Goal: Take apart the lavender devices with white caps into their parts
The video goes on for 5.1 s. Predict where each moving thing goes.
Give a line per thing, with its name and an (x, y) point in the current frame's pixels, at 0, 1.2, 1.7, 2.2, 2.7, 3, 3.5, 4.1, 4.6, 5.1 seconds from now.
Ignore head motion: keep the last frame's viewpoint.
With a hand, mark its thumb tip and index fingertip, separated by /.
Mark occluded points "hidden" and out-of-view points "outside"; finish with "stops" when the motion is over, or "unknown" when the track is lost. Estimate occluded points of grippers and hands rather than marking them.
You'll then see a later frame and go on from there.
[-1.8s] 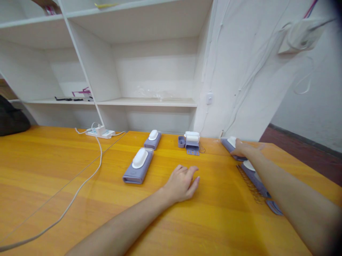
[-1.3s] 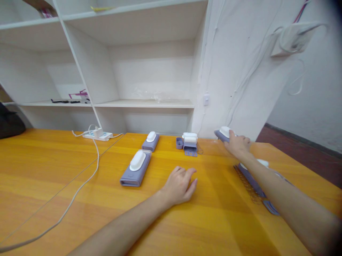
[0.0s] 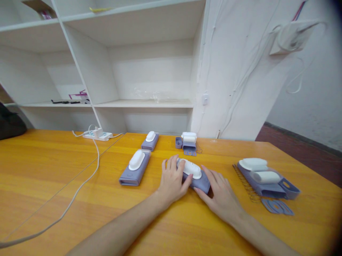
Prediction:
lavender device body with keyhole slots: (192, 178) (195, 170) (190, 166) (186, 168) (186, 169) (186, 170) (189, 169) (188, 173) (186, 170) (182, 162)
white oval ribbed cap: (190, 169) (195, 163) (190, 160) (187, 162) (187, 163) (188, 163) (189, 163) (187, 166) (185, 163) (180, 157)
small white roller: hidden (208, 161) hidden hidden hidden hidden (205, 173) (204, 176) (202, 170) (197, 159)
left hand: (192, 176)/(187, 163) (193, 182)/(190, 165) (178, 169)/(177, 162) (191, 175)/(188, 158) (191, 174)/(188, 159) (191, 174)/(188, 159) (195, 176)/(186, 156) (193, 182)/(184, 158) (190, 178)/(180, 157) (185, 168)/(175, 151)
right hand: (201, 190)/(202, 168) (206, 185)/(202, 169) (200, 176)/(200, 155) (194, 177)/(191, 159) (193, 177)/(192, 161) (193, 178)/(193, 162) (195, 179)/(193, 162) (196, 185)/(193, 165) (197, 180)/(196, 161) (195, 177)/(200, 166)

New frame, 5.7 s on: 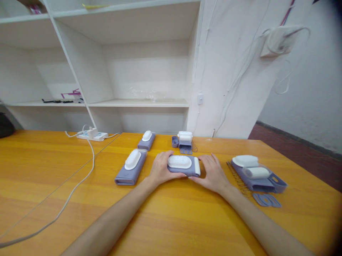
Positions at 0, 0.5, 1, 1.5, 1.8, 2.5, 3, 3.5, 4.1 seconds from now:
lavender device body with keyhole slots: (182, 167) (182, 169) (181, 165) (171, 155) (172, 156) (181, 169) (186, 180) stops
white oval ribbed cap: (180, 161) (180, 164) (179, 162) (168, 151) (170, 152) (181, 163) (185, 167) stops
small white roller: (197, 166) (199, 169) (200, 162) (194, 162) (192, 166) (203, 159) stops
left hand: (184, 176)/(175, 153) (184, 179)/(175, 155) (184, 176)/(173, 154) (175, 159)/(161, 147) (177, 161)/(163, 147) (186, 178)/(176, 156) (182, 182)/(183, 165) (187, 195)/(186, 157) (189, 199)/(186, 156)
right hand: (191, 178)/(196, 161) (191, 178)/(200, 166) (199, 164)/(202, 156) (193, 165)/(196, 158) (191, 169)/(193, 166) (192, 172)/(191, 155) (193, 171)/(190, 158) (189, 177)/(189, 156) (190, 158)/(188, 149)

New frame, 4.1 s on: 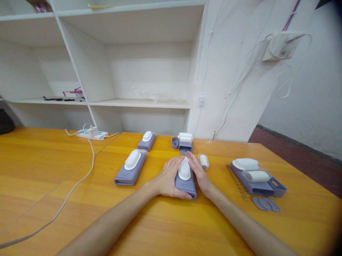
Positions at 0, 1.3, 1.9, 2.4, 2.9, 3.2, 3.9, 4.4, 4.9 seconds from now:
lavender device body with keyhole slots: (185, 181) (185, 180) (185, 178) (185, 175) (185, 174) (185, 174) (187, 174) (189, 173) (182, 160)
white oval ribbed cap: (184, 169) (184, 169) (184, 166) (205, 145) (208, 181) (207, 183) (214, 176) stops
left hand: (189, 201)/(187, 158) (191, 197)/(182, 155) (191, 197)/(183, 154) (190, 197)/(182, 154) (191, 196)/(183, 154) (191, 197)/(183, 154) (190, 196)/(191, 166) (190, 196)/(191, 167) (177, 161)/(180, 157)
right hand: (190, 160)/(188, 150) (181, 182)/(181, 157) (183, 177)/(181, 152) (198, 149)/(207, 133) (208, 192)/(206, 165) (208, 193)/(203, 171) (191, 186)/(193, 173) (194, 177)/(191, 175) (182, 174)/(184, 161)

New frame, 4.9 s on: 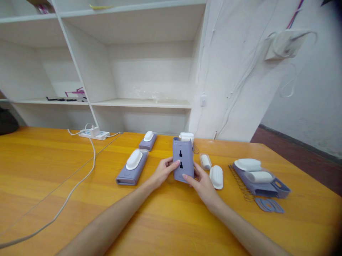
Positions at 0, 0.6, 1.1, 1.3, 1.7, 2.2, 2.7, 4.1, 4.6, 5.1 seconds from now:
lavender device body with keyhole slots: (183, 161) (186, 160) (186, 161) (187, 162) (185, 160) (185, 160) (185, 161) (165, 151) (177, 157) (178, 162)
lavender hollow end cap: (185, 176) (189, 173) (190, 176) (190, 177) (189, 175) (188, 174) (189, 175) (206, 182) (198, 164) (197, 167)
lavender plate with wire spring: hidden hidden hidden hidden hidden hidden hidden (176, 166) (226, 152) (188, 154)
left hand: (179, 161)/(182, 157) (183, 164)/(186, 158) (183, 164)/(186, 159) (183, 165)/(187, 160) (181, 163)/(186, 161) (181, 162)/(187, 162) (181, 162)/(186, 162) (162, 152)/(165, 153) (175, 157)/(170, 154) (177, 161)/(171, 157)
right hand: (184, 174)/(186, 161) (186, 175)/(187, 163) (187, 177)/(186, 167) (188, 178)/(185, 169) (186, 175)/(185, 166) (187, 175)/(185, 166) (187, 176)/(185, 167) (211, 177)/(212, 169) (196, 172)/(204, 159) (194, 173)/(199, 163)

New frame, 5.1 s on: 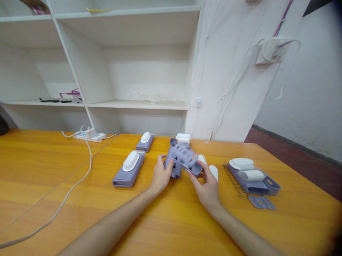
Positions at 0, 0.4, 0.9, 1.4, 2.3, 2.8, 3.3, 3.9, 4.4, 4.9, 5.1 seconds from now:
lavender device body with keyhole slots: (174, 163) (179, 166) (181, 162) (182, 166) (178, 173) (178, 171) (180, 170) (180, 169) (179, 168) (178, 170) (177, 170)
lavender hollow end cap: (193, 167) (190, 168) (186, 171) (188, 180) (191, 166) (193, 170) (195, 176) (196, 178) (195, 179) (192, 179) (192, 179)
lavender plate with wire spring: (184, 154) (212, 145) (184, 142) (170, 149) (166, 143) (189, 153) (190, 161) (192, 172) (190, 176) (188, 176) (187, 178)
left hand: (173, 161)/(168, 158) (174, 162)/(172, 162) (184, 173)/(186, 165) (183, 170)/(185, 169) (177, 166)/(178, 164) (177, 172)/(180, 163) (173, 171)/(180, 167) (177, 173)/(183, 166) (179, 172)/(185, 163) (174, 165)/(174, 158) (172, 162)/(169, 156)
right hand: (190, 173)/(194, 163) (190, 173)/(195, 162) (189, 175)/(191, 164) (189, 176)/(188, 167) (194, 171)/(197, 171) (190, 174)/(194, 178) (191, 176)/(192, 162) (184, 178)/(192, 164) (187, 182)/(190, 164) (187, 180)/(186, 165) (187, 179)/(186, 166)

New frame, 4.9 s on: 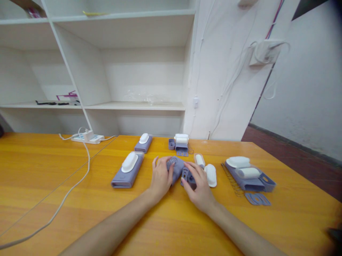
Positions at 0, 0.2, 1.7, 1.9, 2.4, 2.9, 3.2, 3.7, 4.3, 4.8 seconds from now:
lavender device body with keyhole slots: (176, 170) (175, 170) (178, 169) (178, 169) (179, 169) (178, 166) (179, 165) (182, 168) (181, 175) (177, 161)
lavender plate with wire spring: (185, 175) (185, 177) (181, 190) stops
left hand: (172, 165)/(172, 158) (170, 162)/(168, 156) (174, 165)/(173, 160) (174, 165)/(174, 162) (181, 173)/(176, 162) (181, 174)/(174, 158) (182, 175)/(174, 158) (184, 180)/(178, 163) (178, 164)/(179, 162) (173, 157)/(169, 150)
right hand: (185, 179)/(184, 164) (185, 178)/(183, 165) (175, 192)/(173, 179) (177, 190)/(173, 179) (187, 180)/(182, 172) (191, 177)/(189, 162) (191, 177)/(191, 161) (180, 184)/(185, 163) (182, 191)/(185, 170) (177, 183)/(181, 167)

